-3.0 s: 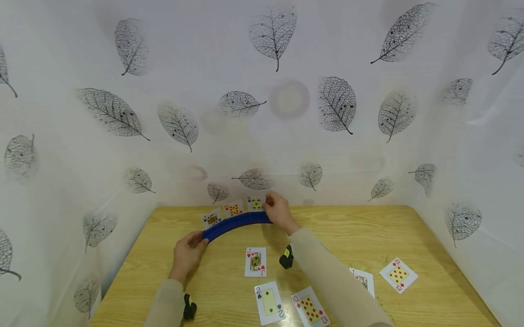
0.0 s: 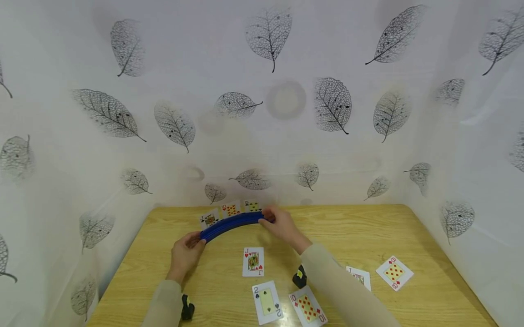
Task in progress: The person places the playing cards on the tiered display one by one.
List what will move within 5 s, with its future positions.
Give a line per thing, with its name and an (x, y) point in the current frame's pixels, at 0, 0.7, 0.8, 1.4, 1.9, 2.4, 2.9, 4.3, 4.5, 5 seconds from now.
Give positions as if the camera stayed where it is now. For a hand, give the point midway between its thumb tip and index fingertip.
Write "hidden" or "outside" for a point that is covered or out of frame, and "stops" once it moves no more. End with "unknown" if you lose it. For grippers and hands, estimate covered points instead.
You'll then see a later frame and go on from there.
jack of hearts playing card: (253, 262) (253, 262) (253, 262) (253, 262) (253, 262) (253, 262) (252, 261) (254, 253) (256, 246) (262, 236)
right hand: (260, 217) (258, 240) (257, 244) (256, 256) (258, 260) (258, 261) (257, 259) (260, 242) (262, 239) (268, 232)

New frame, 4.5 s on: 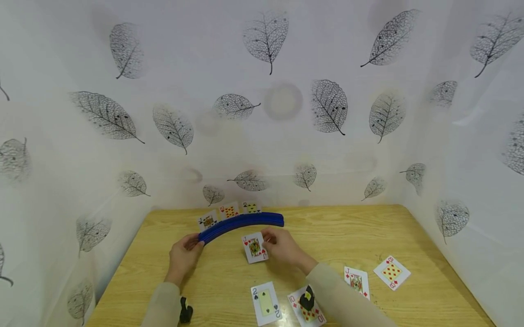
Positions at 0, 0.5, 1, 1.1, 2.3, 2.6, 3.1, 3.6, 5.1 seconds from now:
jack of hearts playing card: (255, 247) (261, 237) (266, 225) (268, 223) (273, 206) stops
right hand: (260, 240) (266, 233) (273, 221) (274, 219) (280, 205) (280, 204) (280, 205) (279, 206) (283, 217)

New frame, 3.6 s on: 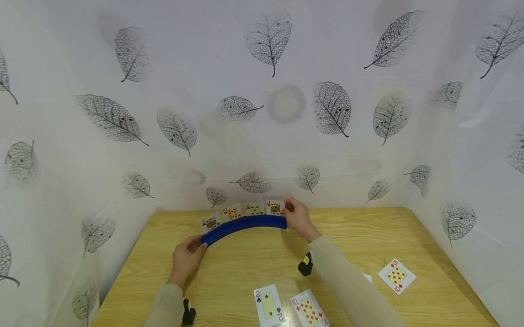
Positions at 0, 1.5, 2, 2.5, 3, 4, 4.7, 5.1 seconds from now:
right hand: (282, 208) (286, 219) (276, 234) (267, 262) (268, 290) (270, 296) (270, 297) (268, 292)

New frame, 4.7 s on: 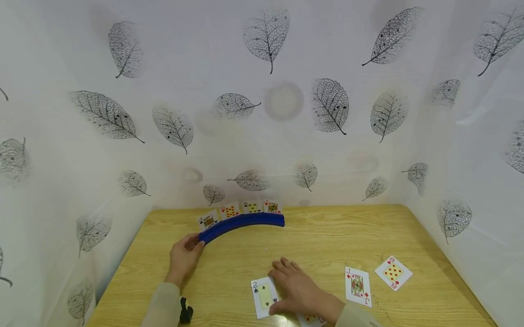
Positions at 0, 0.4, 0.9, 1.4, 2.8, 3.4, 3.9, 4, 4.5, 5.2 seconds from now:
two of spades playing card: (265, 297) (264, 296) (262, 294) (254, 285) (232, 242) (225, 235) (222, 232) (221, 231) (217, 229) (213, 228)
right hand: (268, 295) (266, 290) (262, 279) (257, 273) (238, 237) (229, 228) (227, 224) (226, 223) (222, 221) (218, 220)

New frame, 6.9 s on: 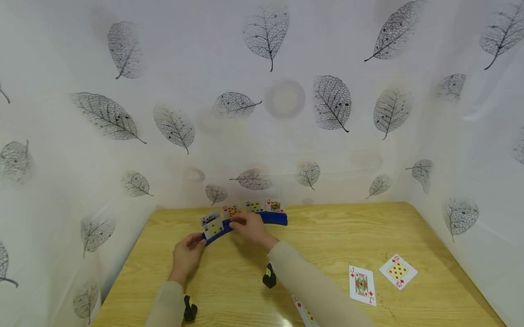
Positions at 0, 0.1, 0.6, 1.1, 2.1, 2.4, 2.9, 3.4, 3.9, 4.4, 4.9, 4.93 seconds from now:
ten of diamonds playing card: (304, 312) (304, 312) (304, 312) (304, 312) (304, 312) (304, 312) (304, 312) (305, 305) (306, 304) (304, 303) (299, 301) (298, 300)
right hand: (229, 222) (232, 223) (250, 231) (270, 241) (299, 290) (303, 296) (307, 298) (307, 298) (307, 299) (305, 295) (302, 285) (302, 284)

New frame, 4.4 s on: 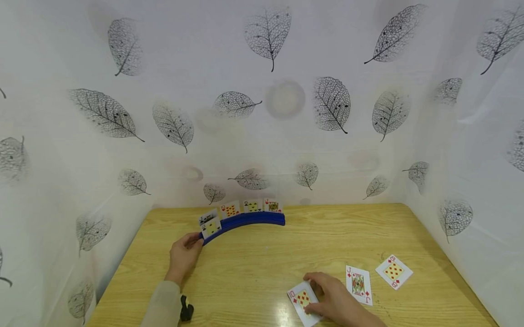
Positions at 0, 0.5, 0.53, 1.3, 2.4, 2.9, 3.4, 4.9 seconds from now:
ten of diamonds playing card: (305, 302) (301, 300) (301, 299) (282, 266) (256, 236) (244, 227) (239, 221) (232, 219)
right hand: (302, 295) (300, 285) (300, 284) (286, 256) (260, 229) (249, 221) (244, 214) (237, 213)

